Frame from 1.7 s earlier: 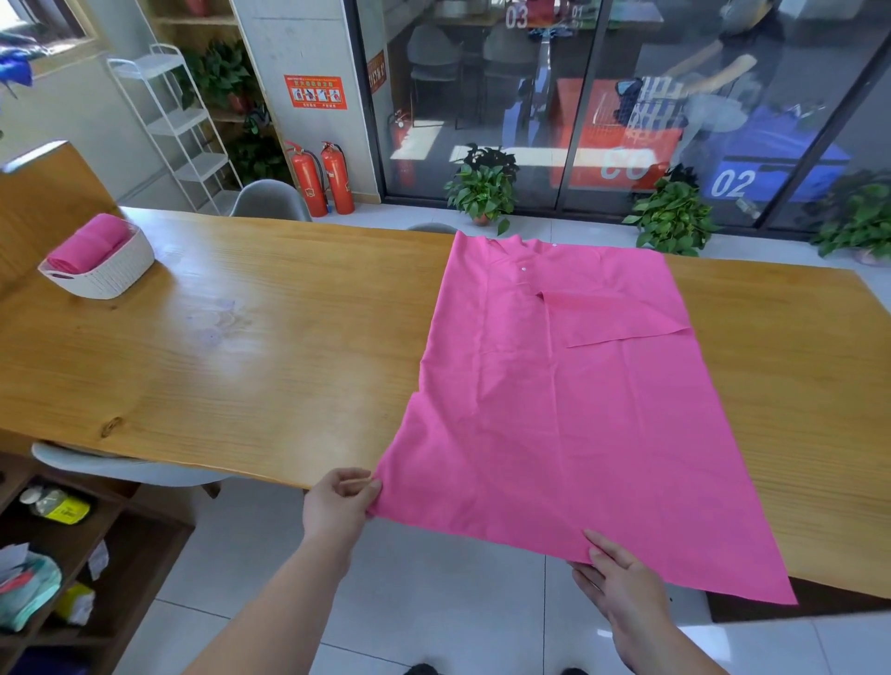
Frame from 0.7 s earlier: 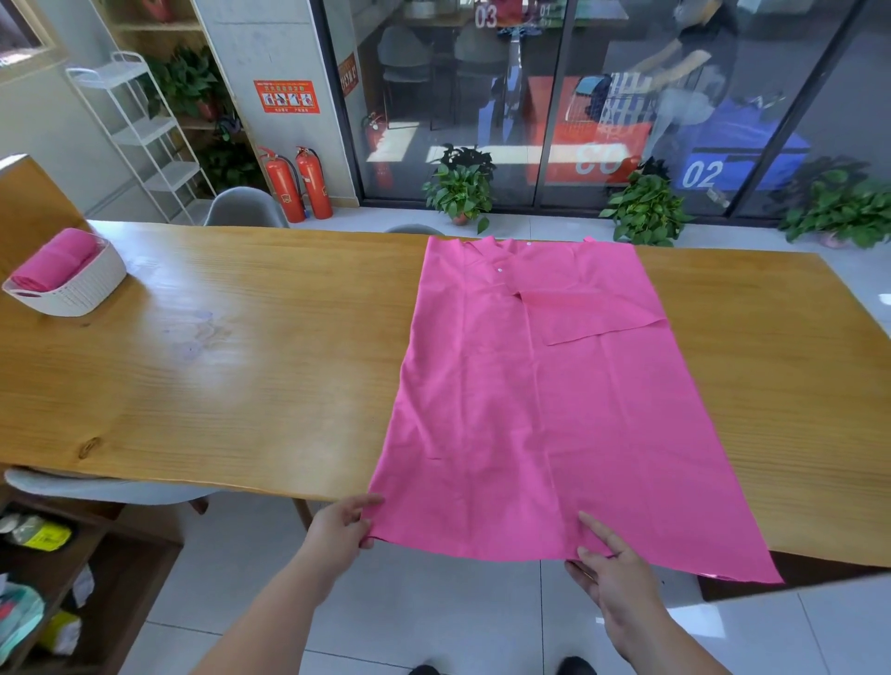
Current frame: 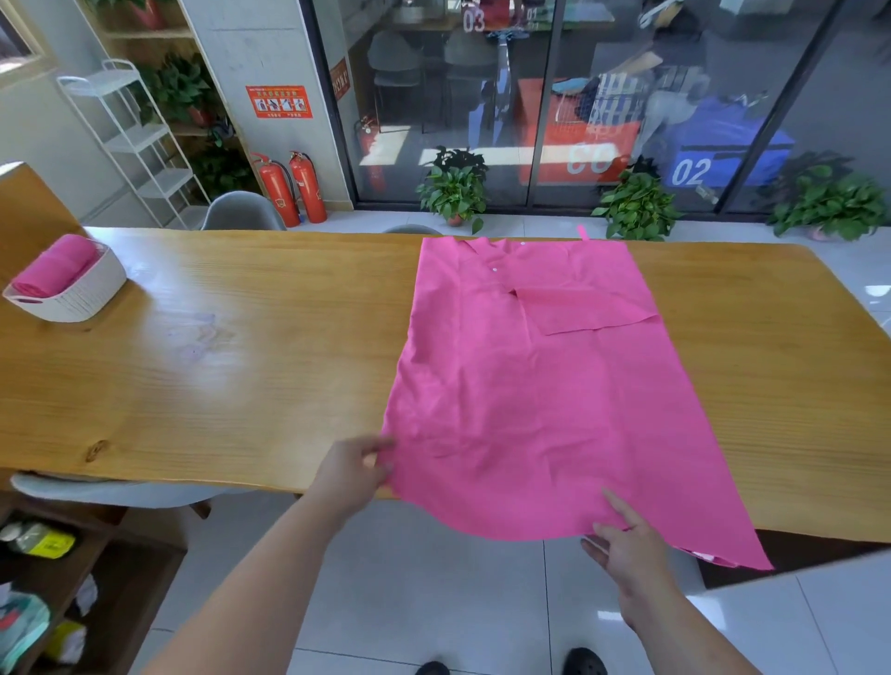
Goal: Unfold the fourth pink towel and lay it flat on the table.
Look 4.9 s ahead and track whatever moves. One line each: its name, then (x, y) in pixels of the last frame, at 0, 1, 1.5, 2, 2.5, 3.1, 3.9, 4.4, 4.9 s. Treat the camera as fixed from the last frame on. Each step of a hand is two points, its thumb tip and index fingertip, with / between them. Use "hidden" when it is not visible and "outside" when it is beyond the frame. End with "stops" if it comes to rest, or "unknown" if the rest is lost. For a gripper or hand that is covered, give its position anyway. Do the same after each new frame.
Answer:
pink towel: (540, 379) (512, 397) (515, 403) (523, 424) (542, 436) (550, 460) (534, 439) (539, 427) (543, 420)
left hand: (386, 465)/(394, 438) (328, 541)/(341, 500) (330, 547)/(345, 506) (440, 501)/(442, 454) (491, 508)/(476, 464) (506, 485)/(496, 442) (511, 419)/(508, 385) (520, 389)/(512, 363) (526, 362)/(514, 341)
right hand: (594, 532)/(604, 491) (577, 572)/(587, 528) (615, 592)/(619, 570) (623, 505)/(632, 486) (635, 504)/(630, 473) (633, 506)/(633, 494) (613, 411)/(614, 395) (666, 352)/(660, 346) (659, 349)/(653, 327)

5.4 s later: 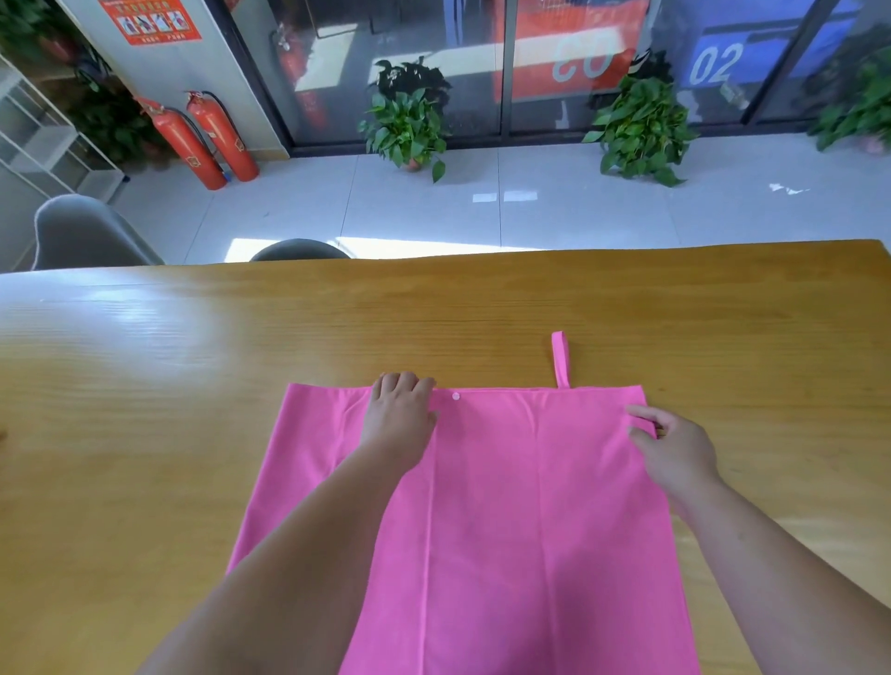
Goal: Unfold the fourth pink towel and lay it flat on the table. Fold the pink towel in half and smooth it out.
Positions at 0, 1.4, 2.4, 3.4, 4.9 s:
pink towel: (457, 598) (461, 576) (462, 576) (448, 585) (408, 554)
left hand: (432, 411)/(430, 386) (446, 387)/(427, 389) (421, 370)/(413, 374) (445, 466)/(436, 423) (245, 386)/(230, 370)
right hand: (632, 430)/(625, 410) (636, 388)/(646, 399) (641, 375)/(645, 372) (568, 467)/(585, 420) (412, 419)/(434, 379)

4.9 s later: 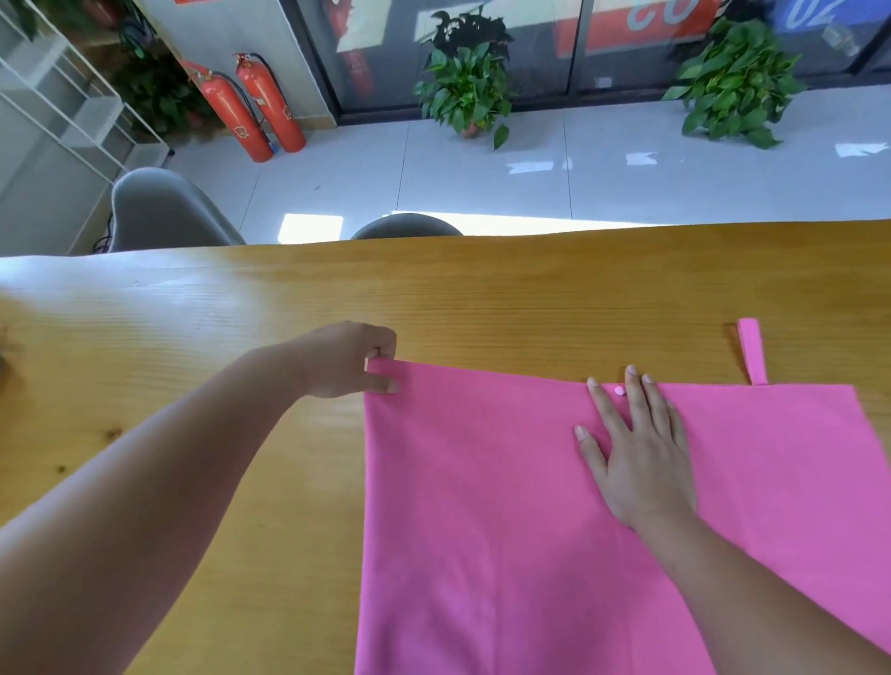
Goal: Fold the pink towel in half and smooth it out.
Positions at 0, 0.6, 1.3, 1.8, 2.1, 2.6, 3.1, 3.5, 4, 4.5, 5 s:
pink towel: (626, 592) (628, 589) (623, 593) (620, 584) (614, 572) (619, 575) (624, 561) (624, 539) (631, 549) (633, 491) (634, 464)
left hand: (400, 386)/(381, 367) (415, 394)/(416, 392) (372, 400)/(378, 403) (443, 440)/(423, 393) (447, 437)/(423, 389) (466, 440)/(434, 386) (551, 490)/(529, 430) (458, 451)/(419, 404) (488, 567)/(451, 501) (562, 478)/(525, 420) (479, 528)/(434, 473)
right hand: (586, 424)/(604, 378) (589, 428)/(603, 382) (588, 427)/(598, 383) (583, 426)/(603, 379) (580, 401)/(611, 353) (715, 430)/(751, 391) (578, 490)/(592, 434) (760, 455)/(794, 414) (724, 577)/(748, 517) (659, 466)/(680, 413) (761, 548)/(783, 489)

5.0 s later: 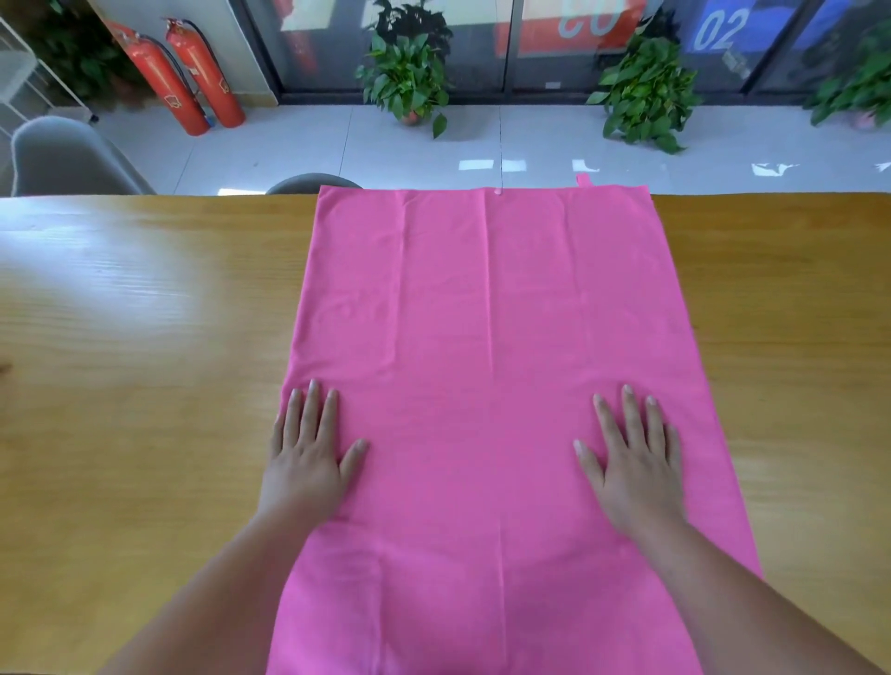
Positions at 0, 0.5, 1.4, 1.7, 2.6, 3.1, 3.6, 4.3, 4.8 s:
pink towel: (493, 383) (501, 374) (507, 400) (512, 410) (488, 423) (424, 422) (417, 420) (425, 421) (413, 423)
left hand: (359, 441)/(324, 398) (423, 505)/(400, 447) (363, 582)/(332, 521) (359, 568)/(324, 510) (298, 499)/(304, 425) (259, 527)/(276, 444) (253, 444)/(276, 392) (294, 375)/(294, 327) (271, 361)/(283, 327)
right hand: (584, 444)/(608, 400) (538, 507)/(551, 451) (681, 597)/(709, 543) (566, 569)/(583, 508) (355, 566)/(368, 495) (280, 611)/(334, 554) (223, 537)/(264, 479) (274, 532)/(271, 469) (254, 543)/(254, 485)

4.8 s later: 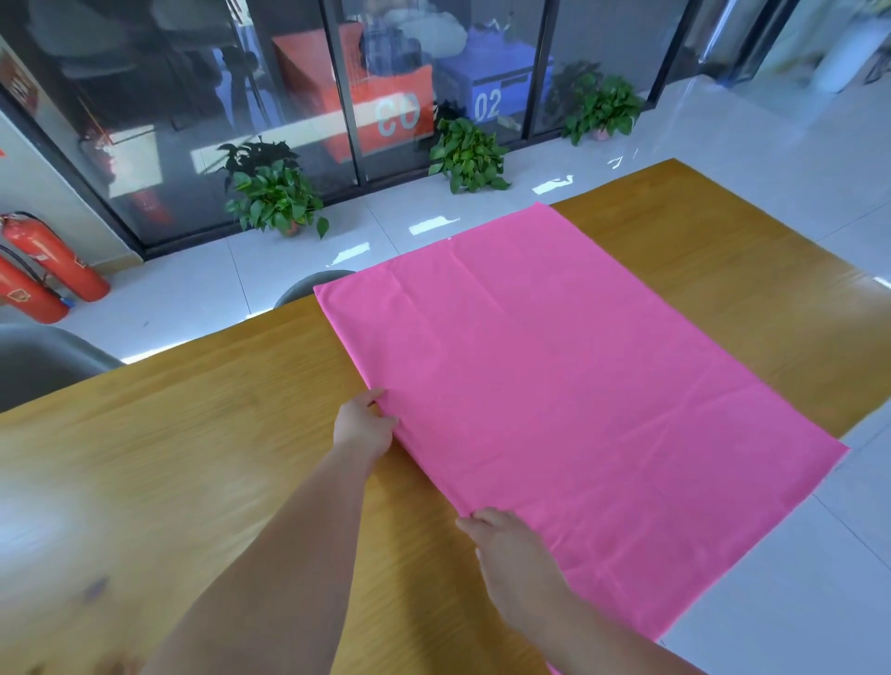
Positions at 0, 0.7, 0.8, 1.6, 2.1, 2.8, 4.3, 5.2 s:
pink towel: (550, 390) (567, 396) (570, 386) (631, 345) (608, 335) (646, 356) (680, 365) (680, 372)
left hand: (392, 420)/(382, 391) (467, 333)/(423, 305) (495, 318)/(449, 288) (641, 255)/(589, 233) (642, 397)/(612, 372) (758, 440)/(736, 437) (710, 589)/(712, 596) (717, 595)/(697, 584)
right hand: (488, 557)/(455, 514) (533, 483)/(559, 422) (562, 462)/(587, 405) (721, 352)/(709, 326) (728, 386)/(712, 370) (787, 426)/(764, 427) (819, 463)/(820, 453) (828, 473)/(809, 453)

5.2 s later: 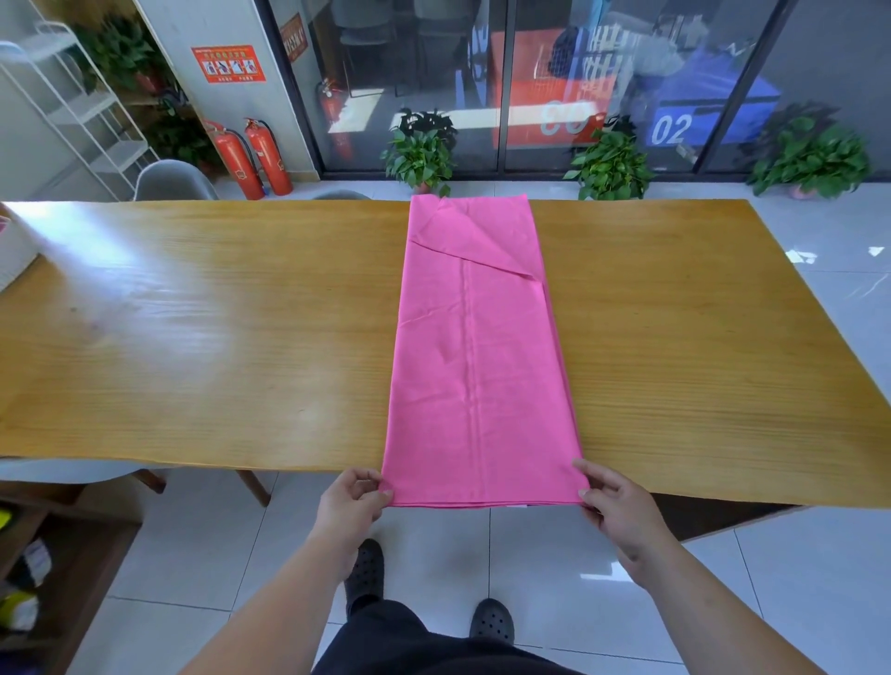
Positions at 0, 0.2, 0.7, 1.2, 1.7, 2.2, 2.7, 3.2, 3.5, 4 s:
pink towel: (476, 327) (476, 333) (477, 315) (468, 339) (460, 411) (462, 403) (465, 397) (467, 415) (462, 403) (454, 391)
left hand: (389, 499)/(383, 485) (386, 497)/(399, 467) (374, 428)/(382, 406) (353, 432)/(361, 397) (344, 604)/(355, 568) (361, 551)/(370, 504) (412, 498)/(401, 446) (414, 454)/(411, 426) (404, 418)/(402, 372) (405, 384)/(401, 347)
right hand: (581, 497)/(570, 467) (588, 496)/(564, 469) (599, 450)/(578, 414) (602, 457)/(587, 415) (580, 626)/(557, 577) (551, 564)/(547, 525) (505, 497)/(520, 459) (490, 454)/(502, 438) (478, 410)/(490, 389) (446, 372)/(454, 342)

